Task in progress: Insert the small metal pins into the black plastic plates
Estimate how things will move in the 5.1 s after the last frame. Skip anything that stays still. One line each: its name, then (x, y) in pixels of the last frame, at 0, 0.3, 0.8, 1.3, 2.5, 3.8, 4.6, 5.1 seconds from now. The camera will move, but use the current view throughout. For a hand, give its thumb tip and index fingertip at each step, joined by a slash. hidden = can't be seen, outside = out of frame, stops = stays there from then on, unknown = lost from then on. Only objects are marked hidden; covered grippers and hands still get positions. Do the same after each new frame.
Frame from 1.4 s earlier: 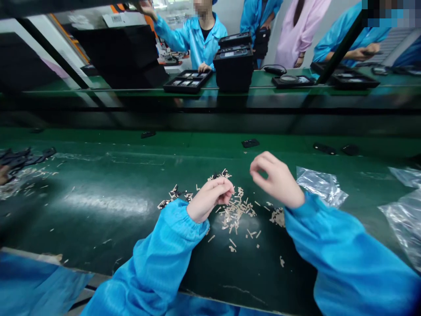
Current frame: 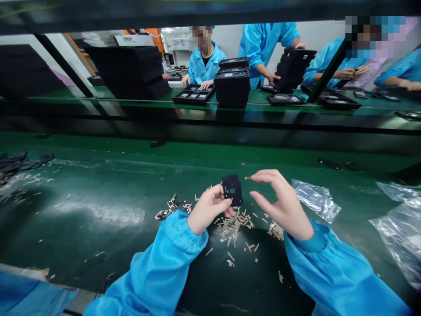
black plastic plate: (232, 190) (226, 187) (226, 190) (228, 191) (229, 192) (235, 197) (237, 198) (237, 201)
small metal pin: (248, 178) (239, 195) (239, 197) (240, 199) (243, 202) hidden hidden hidden
left hand: (235, 200)/(231, 199) (231, 200)/(229, 194) (230, 205)/(228, 201) (229, 206)/(227, 201) (231, 207)/(229, 205) (238, 208)/(239, 206) (241, 209)/(243, 207) (246, 210)/(246, 209)
right hand: (253, 192)/(250, 181) (244, 196)/(245, 201) (244, 200)/(245, 206) (242, 199)/(244, 204) (247, 203)/(249, 208) (245, 211)/(249, 215) (249, 206)/(249, 212) (251, 205)/(248, 208)

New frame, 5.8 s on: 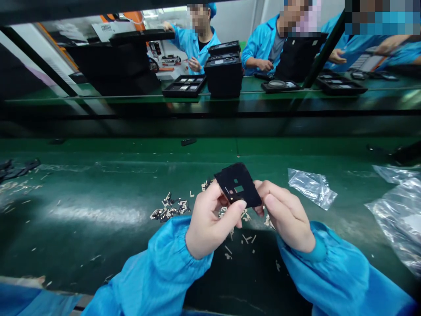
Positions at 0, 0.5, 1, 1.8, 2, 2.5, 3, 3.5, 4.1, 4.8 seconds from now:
black plastic plate: (238, 186) (239, 169) (258, 146) (257, 142) stops
small metal pin: hidden hidden hidden (214, 186) (226, 195) (230, 201) (227, 199) stops
left hand: (245, 201)/(242, 196) (226, 172)/(224, 170) (192, 191)/(194, 187) (212, 189)/(212, 191) (227, 195)/(224, 193) (226, 206)/(228, 209) (224, 202)/(226, 207) (223, 202)/(224, 207) (223, 199)/(227, 204) (225, 201)/(229, 206)
right hand: (264, 194)/(264, 213) (254, 175)/(260, 186) (263, 147)/(264, 147) (230, 204)/(228, 199) (226, 200)/(227, 201) (233, 202)/(233, 207) (231, 202)/(230, 206) (235, 200)/(232, 206) (230, 199)/(228, 202) (232, 198)/(227, 202)

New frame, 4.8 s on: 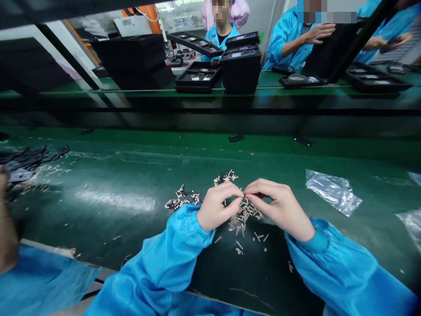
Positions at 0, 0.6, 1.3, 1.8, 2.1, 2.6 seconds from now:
left hand: (240, 198)/(244, 203) (238, 195)/(242, 198) (238, 195)/(243, 198) (238, 193)/(241, 198) (234, 191)/(239, 194) (239, 197)/(244, 200)

